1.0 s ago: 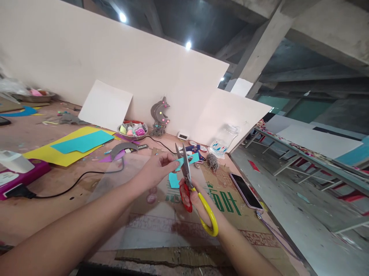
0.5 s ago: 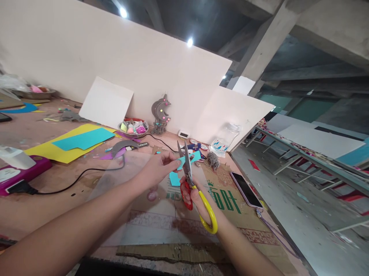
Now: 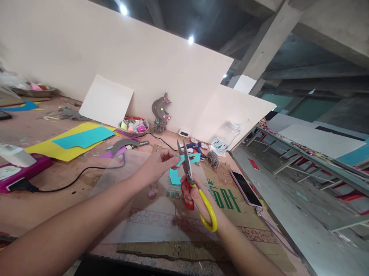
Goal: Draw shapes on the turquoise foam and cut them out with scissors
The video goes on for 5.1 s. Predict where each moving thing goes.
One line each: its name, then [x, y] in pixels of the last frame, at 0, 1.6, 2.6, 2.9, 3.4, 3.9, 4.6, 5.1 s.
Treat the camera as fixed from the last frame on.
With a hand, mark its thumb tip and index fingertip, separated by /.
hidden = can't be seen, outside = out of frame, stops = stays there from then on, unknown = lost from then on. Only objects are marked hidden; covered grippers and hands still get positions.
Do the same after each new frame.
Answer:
left hand: [183, 159]/[175, 162] [183, 158]/[176, 162] [182, 154]/[176, 160] [181, 154]/[175, 159] [183, 154]/[175, 160] [179, 153]/[174, 160] stops

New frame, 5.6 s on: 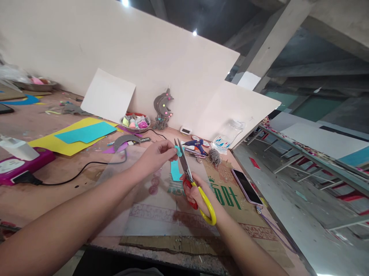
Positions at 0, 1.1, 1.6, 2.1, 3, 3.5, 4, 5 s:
left hand: [179, 150]/[174, 156] [182, 159]/[175, 170] [182, 160]/[174, 170] [183, 158]/[176, 169] [181, 157]/[175, 166] [178, 155]/[174, 163] [179, 157]/[177, 162] [180, 157]/[177, 162]

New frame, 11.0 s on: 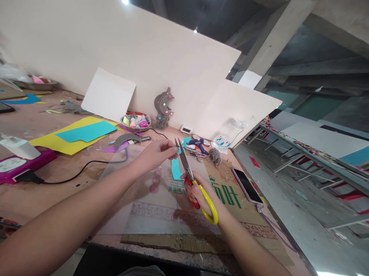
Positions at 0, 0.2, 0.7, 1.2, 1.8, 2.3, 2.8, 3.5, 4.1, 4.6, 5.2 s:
scissors with yellow and red handles: [191, 177] [191, 177] [191, 177] [191, 177] [191, 177] [206, 166] [207, 168] [207, 170] [207, 170] [207, 169] [209, 166]
small turquoise foam cutout: [179, 151] [179, 151] [178, 151] [178, 151] [179, 152] [151, 151] [162, 147] [162, 147] [162, 147] [162, 147] hidden
left hand: [179, 148]/[175, 153] [179, 148]/[175, 153] [181, 148]/[175, 153] [182, 150]/[176, 154] [182, 150]/[176, 155] [149, 148]/[147, 152] [158, 145]/[158, 145] [170, 166]/[169, 169] [171, 157]/[178, 156] [173, 167]/[177, 165] [181, 159]/[184, 146]
right hand: [193, 185]/[182, 180] [193, 185]/[182, 181] [193, 185]/[183, 181] [192, 185]/[182, 180] [189, 184]/[181, 181] [202, 169]/[207, 165] unknown

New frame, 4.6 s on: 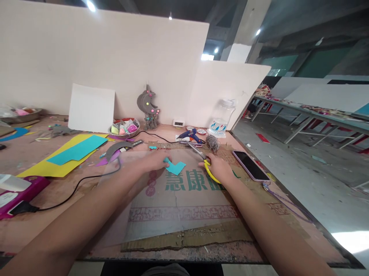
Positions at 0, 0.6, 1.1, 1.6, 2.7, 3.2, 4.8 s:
scissors with yellow and red handles: [204, 159] [198, 156] [199, 155] hidden [182, 171] stops
L-shaped turquoise foam piece: [174, 167] [171, 170] [164, 139] [159, 135] [161, 134] [165, 133] [168, 134]
left hand: [168, 164]/[172, 161] [167, 156]/[169, 142] [164, 149]/[161, 160] [161, 145]/[162, 153] [159, 143]/[159, 153] [154, 140]/[155, 150] [160, 144]/[157, 152]
right hand: [200, 161]/[205, 157] [187, 165]/[190, 158] [190, 162]/[191, 157] unknown

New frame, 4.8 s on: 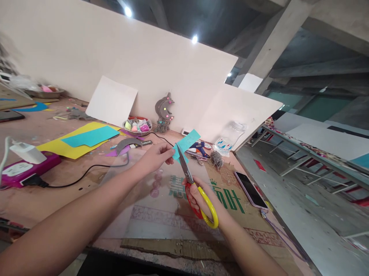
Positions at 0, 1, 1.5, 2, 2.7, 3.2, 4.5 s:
left hand: [178, 150]/[172, 156] [183, 148]/[174, 154] [185, 150]/[177, 157] [185, 151]/[178, 157] [186, 151]/[177, 158] [185, 152]/[177, 158] [180, 146]/[174, 152]

